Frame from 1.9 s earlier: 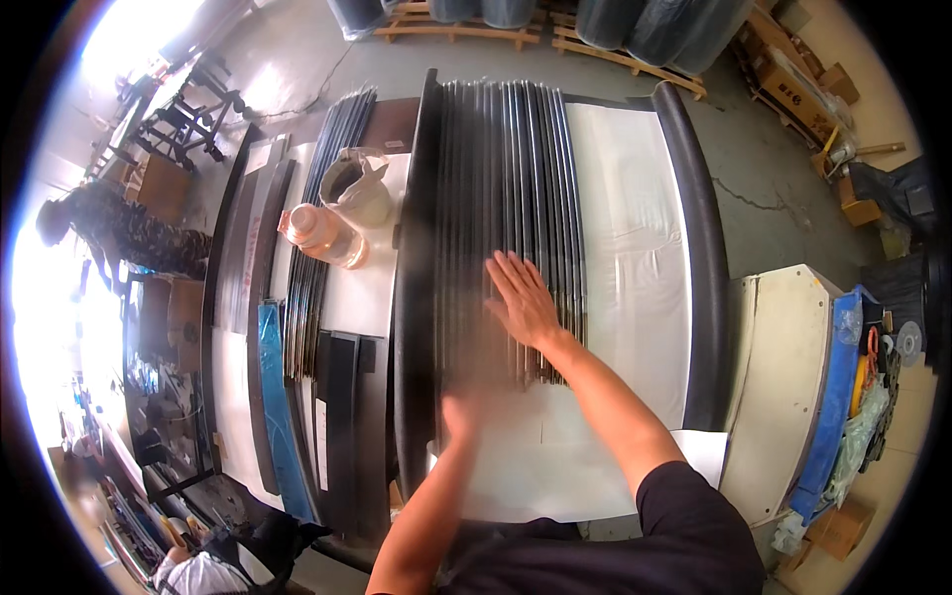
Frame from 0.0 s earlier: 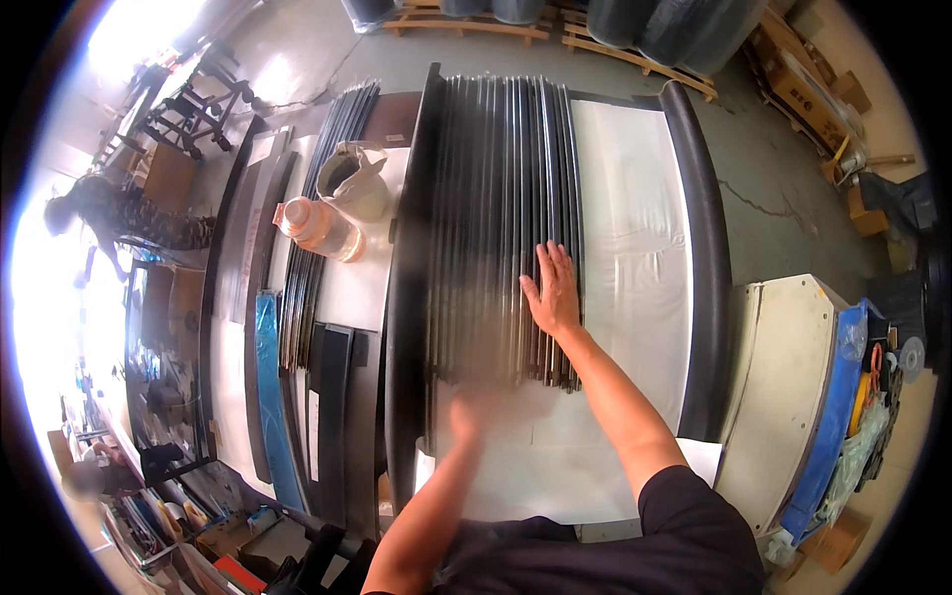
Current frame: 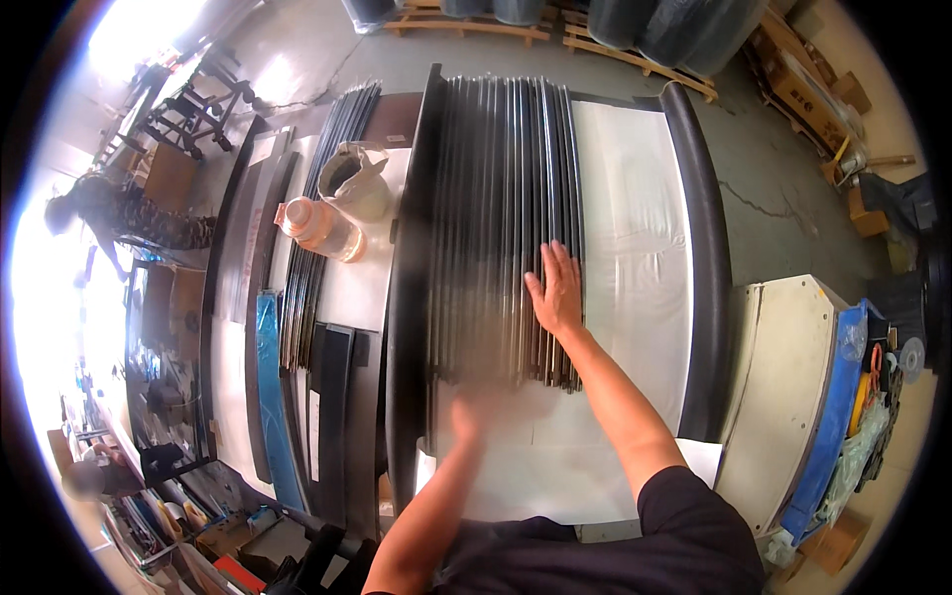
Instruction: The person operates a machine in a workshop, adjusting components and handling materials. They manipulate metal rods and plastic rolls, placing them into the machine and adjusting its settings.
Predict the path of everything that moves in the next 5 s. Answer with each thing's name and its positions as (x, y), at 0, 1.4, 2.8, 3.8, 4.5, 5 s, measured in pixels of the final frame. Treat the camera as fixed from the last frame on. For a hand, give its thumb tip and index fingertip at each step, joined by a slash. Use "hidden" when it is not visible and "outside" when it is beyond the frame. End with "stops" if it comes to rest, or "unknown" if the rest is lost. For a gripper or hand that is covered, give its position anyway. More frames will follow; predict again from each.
left hand: (491, 391)/(482, 394) (508, 440)/(506, 436) (702, 570)/(699, 566) (836, 441)/(831, 435) (823, 433)/(822, 427) (828, 428)/(823, 425)
right hand: (532, 272)/(549, 243) (540, 508)/(545, 491) outside (841, 436)/(839, 425) (851, 411)/(849, 386) (846, 413)/(851, 384)

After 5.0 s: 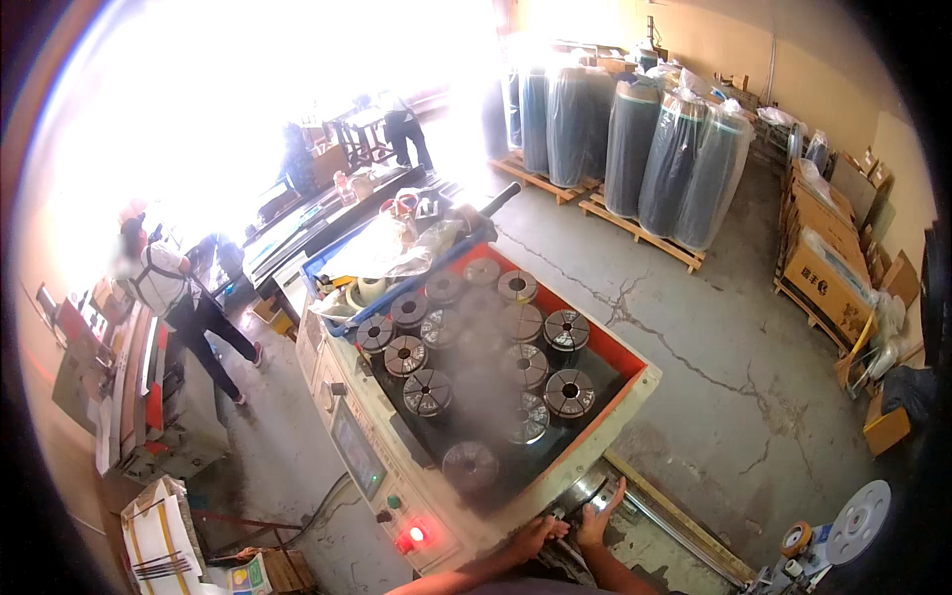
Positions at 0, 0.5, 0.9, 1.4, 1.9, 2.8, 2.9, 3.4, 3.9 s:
left hand: (554, 519)/(564, 529) (543, 521)/(556, 531) (534, 536)/(540, 542) (542, 520)/(547, 529) (553, 526)/(559, 531) (555, 518)/(569, 529) (554, 517)/(568, 527) (554, 517)/(569, 526) (567, 510)/(581, 516)
right hand: (587, 503)/(622, 477) (599, 495)/(614, 481) (620, 477)/(585, 481) (592, 506)/(616, 485) (618, 485)/(595, 488) (615, 489)/(611, 483) (624, 492)/(611, 489) stops

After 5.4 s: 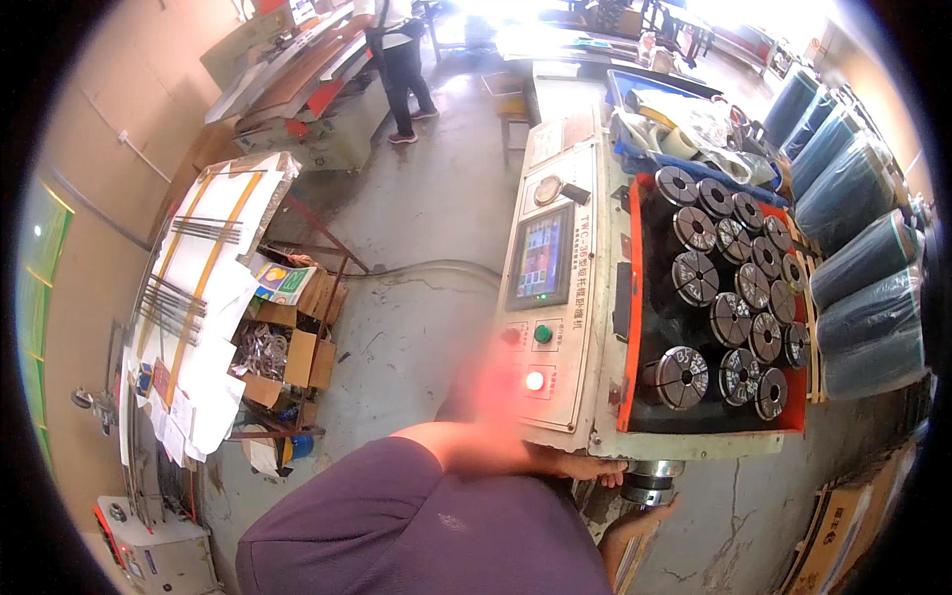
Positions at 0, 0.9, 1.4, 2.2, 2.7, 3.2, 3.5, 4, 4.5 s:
shiny steel ring nut: (649, 492) (644, 492) (646, 495) (600, 548) (585, 550) stops
brownish slotted steel collet: hidden hidden hidden hidden hidden (637, 481) (627, 515) (721, 443) (690, 323)
left hand: (624, 463)/(615, 485) (618, 461)/(610, 484) (613, 461)/(607, 482) (602, 448)/(599, 467) (607, 446)/(603, 464) (563, 485)/(561, 488) (534, 498)/(538, 502) (500, 485)/(512, 491) (401, 360)/(415, 367)
right hand: (650, 494)/(665, 482) (664, 498)/(659, 476) (638, 497)/(665, 482) (579, 541)/(608, 547) (624, 507)/(635, 505) (644, 491)/(646, 484) (624, 546)/(625, 539) (719, 505)/(768, 469) (698, 324)/(739, 317)

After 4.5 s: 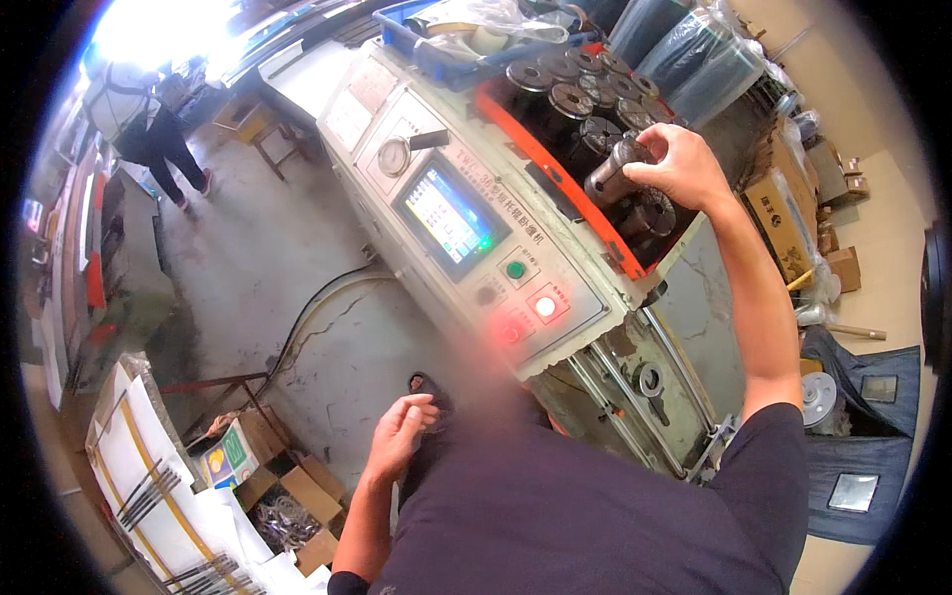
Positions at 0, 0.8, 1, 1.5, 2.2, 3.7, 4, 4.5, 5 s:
thin black rod with metal tip: hidden hidden hidden outside (249, 594) outside outside (223, 581) (261, 498)
left hand: (419, 407)/(431, 400) (339, 486)/(342, 479) (292, 546)/(293, 541) (268, 577)/(272, 573) (269, 577)/(271, 571) (261, 587)/(259, 584) (259, 584)/(256, 580) (269, 518)/(251, 504) (389, 453)/(405, 397)
right hand: (631, 168)/(645, 142) (569, 205)/(583, 183) (429, 309)/(420, 288) (259, 511)/(257, 498) (236, 537)/(240, 531) (233, 589)/(240, 583) outside (217, 584)/(208, 571) (345, 503)/(340, 484)

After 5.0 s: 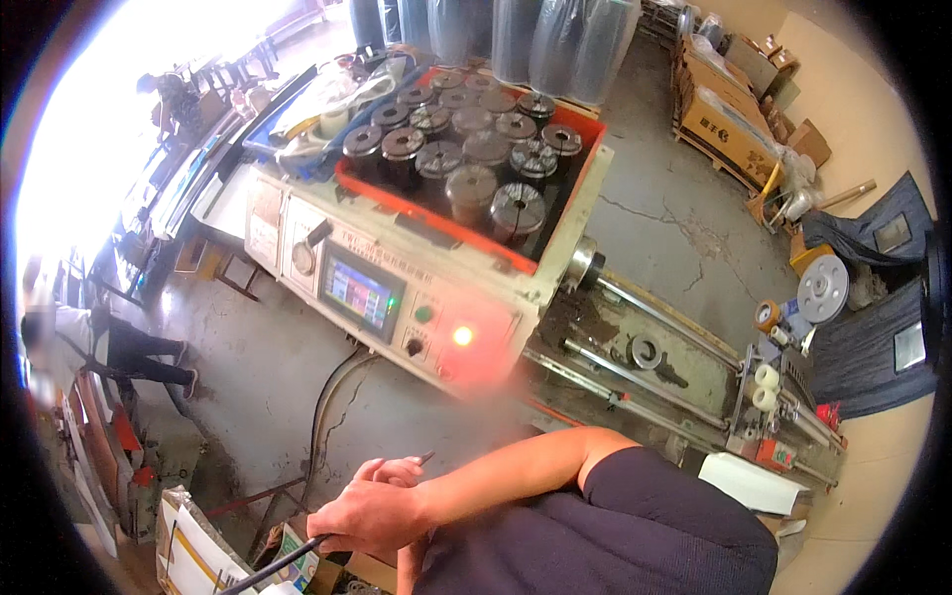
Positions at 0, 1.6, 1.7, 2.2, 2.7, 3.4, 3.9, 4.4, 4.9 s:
dark slotted steel collet: (486, 147) (473, 158) (474, 157) (488, 126) (640, 277) hidden hidden hidden hidden
thin black rod with metal tip: (280, 564) (223, 337) (213, 320) (189, 465) (259, 575) outside outside hidden hidden
left hand: (365, 505)/(371, 454) (446, 285)/(453, 297) (423, 287)/(438, 299) (339, 417)/(369, 417) (329, 520)/(351, 533) outside outside outside outside
right hand: (332, 551)/(325, 536) (486, 171)/(484, 139) (492, 172)/(485, 141) (511, 142)/(492, 100) (663, 284)/(658, 283) (621, 249)/(608, 257) (575, 259)/(566, 267) (628, 243)/(615, 247) (630, 353)/(644, 331)

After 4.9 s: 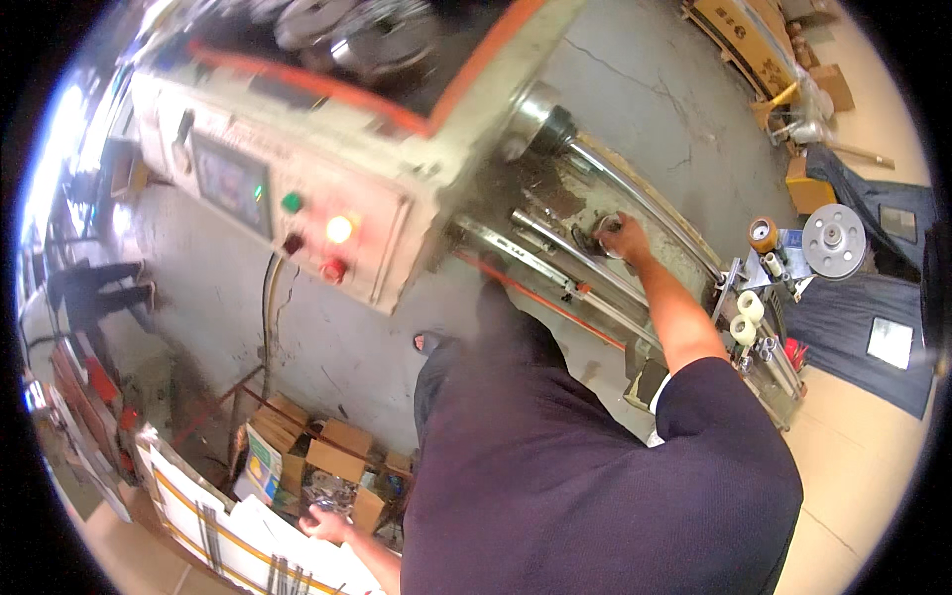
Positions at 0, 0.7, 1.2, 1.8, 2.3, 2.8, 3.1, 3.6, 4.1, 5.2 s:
shiny steel ring nut: (608, 234) (565, 183) (615, 186) (597, 182) (562, 147) stops
left hand: (308, 512)/(303, 524) (512, 265)/(502, 248) (574, 186)/(566, 159) (542, 184)/(538, 173) (537, 188)/(539, 186) (575, 158)/(564, 158) (552, 166)/(553, 174) (556, 167)/(561, 166) (550, 169)/(560, 170) (509, 252)/(514, 248)
right hand: (596, 235)/(616, 212) (588, 171)/(567, 178) (634, 175)/(613, 174) (618, 173)/(598, 175) (560, 148)/(568, 134) (549, 175)/(580, 120) (585, 144)/(574, 129) (555, 172)/(577, 119) (563, 158)/(574, 126) (563, 174)/(572, 130)

